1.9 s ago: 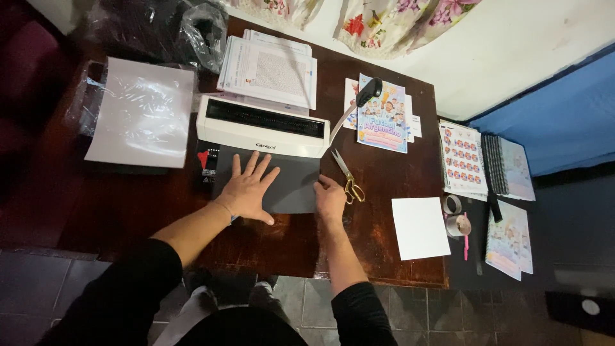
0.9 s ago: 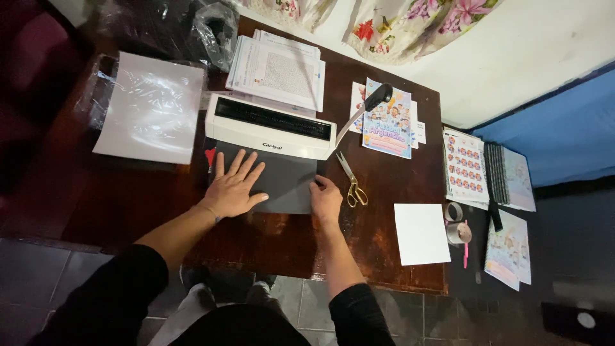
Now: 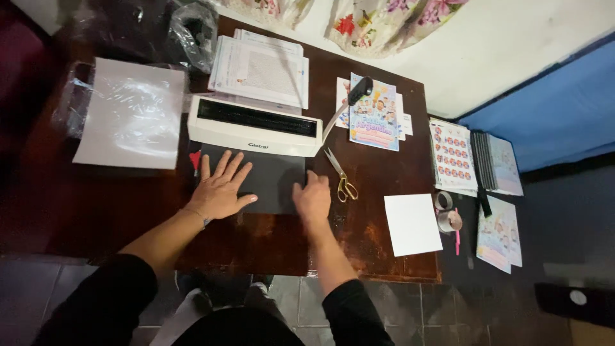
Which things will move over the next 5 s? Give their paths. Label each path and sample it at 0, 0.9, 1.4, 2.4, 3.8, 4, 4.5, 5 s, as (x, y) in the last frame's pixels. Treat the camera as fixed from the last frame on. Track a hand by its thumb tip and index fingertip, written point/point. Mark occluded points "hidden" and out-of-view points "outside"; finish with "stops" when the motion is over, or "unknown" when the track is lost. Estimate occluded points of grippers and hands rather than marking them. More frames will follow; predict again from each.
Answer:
binding machine lever with black grip: (345, 106) (345, 106) (345, 106) (345, 106) (347, 111) (346, 113) (348, 122) (347, 130)
left hand: (254, 199)/(247, 164) (253, 198)/(247, 163) (256, 201)/(249, 163) (251, 219)/(256, 171) (268, 204)/(263, 167) (273, 200)/(263, 167) (271, 195)/(263, 165) (267, 198)/(263, 169)
right hand: (295, 184)/(307, 172) (259, 220)/(266, 188) (262, 216)/(260, 190) (262, 218)/(261, 191) (353, 91)/(363, 84) (354, 91)/(362, 91) (357, 105)/(369, 103) (357, 121)/(363, 116)

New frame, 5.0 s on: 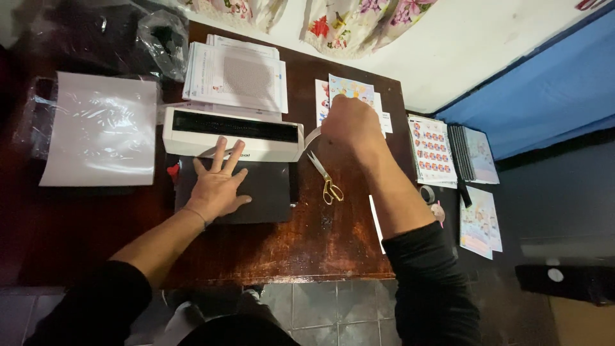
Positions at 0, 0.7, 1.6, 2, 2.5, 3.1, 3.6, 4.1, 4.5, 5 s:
binding machine lever with black grip: (325, 128) (323, 134) (322, 139) (321, 144) (320, 152) (320, 166) (317, 172) (318, 166) (307, 198) (306, 193)
right hand: (333, 118)/(339, 113) (340, 153)/(342, 153) (327, 148)/(334, 154) (324, 152)/(336, 160) (321, 157)/(327, 163) (316, 180)/(322, 176) (315, 184)/(322, 175) (315, 177)/(318, 189) (299, 205)/(301, 201) (298, 207)/(303, 207)

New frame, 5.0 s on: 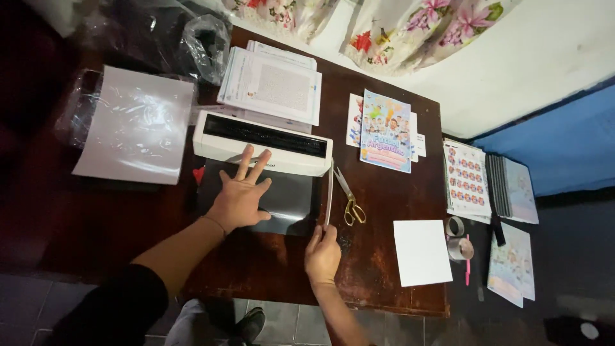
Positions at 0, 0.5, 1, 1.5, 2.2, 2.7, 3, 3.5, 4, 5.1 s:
binding machine lever with black grip: (328, 213) (336, 209) (350, 194) (355, 157) (358, 131) stops
left hand: (268, 221)/(269, 184) (269, 220)/(271, 184) (269, 222)/(270, 185) (270, 222)/(271, 186) (271, 219)/(271, 184) (273, 220)/(268, 186) (273, 218)/(267, 185) (218, 191)/(195, 181) (210, 198)/(195, 188) (211, 203)/(203, 196)
right hand: (318, 228)/(324, 229) (329, 219)/(334, 221) (349, 209)/(353, 198) (364, 151)/(364, 152) (367, 104)/(374, 118) (310, 210)/(322, 221) (301, 218)/(299, 224) (300, 219)/(302, 218) (301, 231)/(306, 232) (310, 191)/(315, 190)

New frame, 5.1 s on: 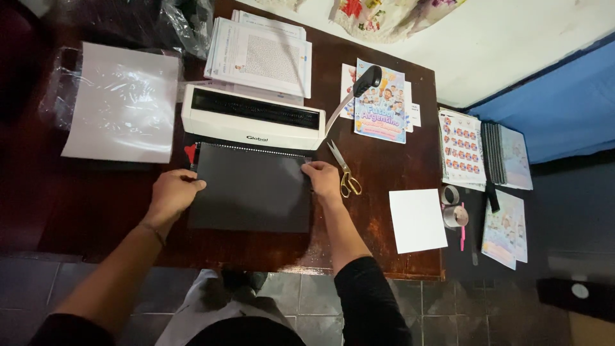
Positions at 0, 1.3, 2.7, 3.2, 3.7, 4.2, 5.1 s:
black plastic binding cover: (253, 188) (259, 152) (237, 113) (245, 113) (261, 83) (268, 118) (269, 127)
clear plastic binding cover: hidden hidden (237, 113) (245, 113) (263, 83) (269, 118) (270, 127)
left hand: (204, 184)/(195, 178) (206, 147)/(199, 141) (211, 142)/(213, 138) (223, 136)/(224, 130) (247, 114)/(249, 106) (262, 145)/(265, 125) (262, 148)/(266, 129)
right hand: (304, 167)/(309, 166) (324, 145)/(325, 141) (321, 143)/(318, 141) (262, 163)/(286, 140) (230, 162)/(262, 115) (250, 165)/(264, 126) (265, 163)/(269, 134)

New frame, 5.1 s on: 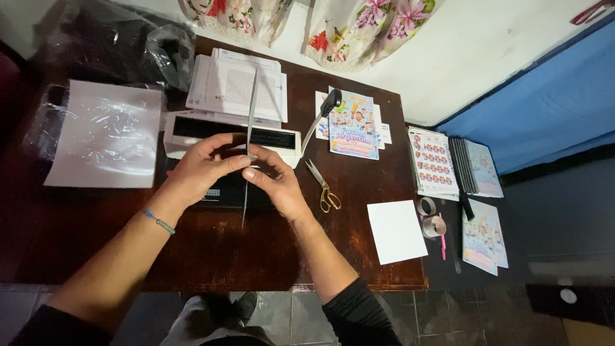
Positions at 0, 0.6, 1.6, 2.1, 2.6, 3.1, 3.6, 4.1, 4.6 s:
black plastic binding cover: (249, 142) (247, 143) (249, 149) (237, 139) (209, 138) (191, 143) (178, 140) (176, 136) (171, 135)
clear plastic binding cover: (250, 142) (248, 143) (254, 147) (268, 139) (280, 150) (277, 156) (279, 157) (282, 156) (276, 156)
left hand: (243, 160)/(246, 144) (241, 161)/(246, 142) (241, 167)/(249, 147) (222, 157)/(231, 159) (189, 143)/(191, 144) (157, 147)/(163, 140) (137, 142)/(142, 135) (129, 139)/(135, 130) (128, 137)/(131, 128)
right hand: (247, 173)/(250, 149) (249, 171)/(248, 149) (252, 161)/(251, 155) (259, 166)/(254, 152) (303, 160)/(301, 147) (311, 168)/(310, 157) stops

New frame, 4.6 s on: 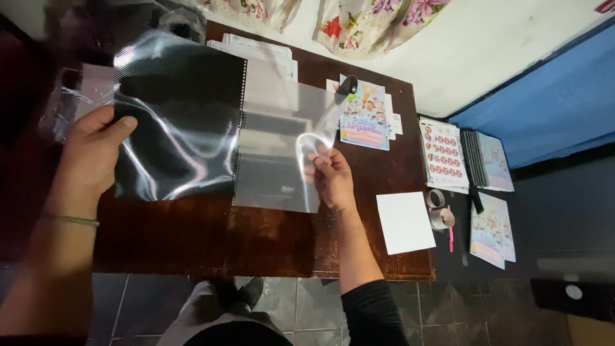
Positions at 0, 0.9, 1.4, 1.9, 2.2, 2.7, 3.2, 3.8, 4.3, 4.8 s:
black plastic binding cover: (177, 120) (188, 115) (206, 114) (218, 121) (230, 126) (232, 135) (240, 137) (270, 190) (284, 198) (302, 201)
clear plastic binding cover: (283, 144) (279, 124) (264, 104) (228, 115) (232, 128) (232, 138) (239, 138) (270, 190) (284, 198) (302, 201)
left hand: (134, 121)/(137, 112) (146, 119)/(155, 116) (184, 131)/(158, 85) (201, 132)/(212, 121) (200, 132)/(202, 126) (191, 135)/(196, 131) (202, 134)/(208, 133) (243, 194)/(245, 187) (261, 200)/(263, 194) (281, 199)/(283, 193)
right hand: (319, 159)/(319, 149) (310, 140)/(310, 125) (272, 144)/(277, 113) (221, 159)/(219, 127) (207, 174)/(223, 142) (285, 143)/(290, 132) (291, 150)/(292, 145) (311, 194)/(308, 192) (328, 195)/(341, 183) (335, 200)/(338, 195)

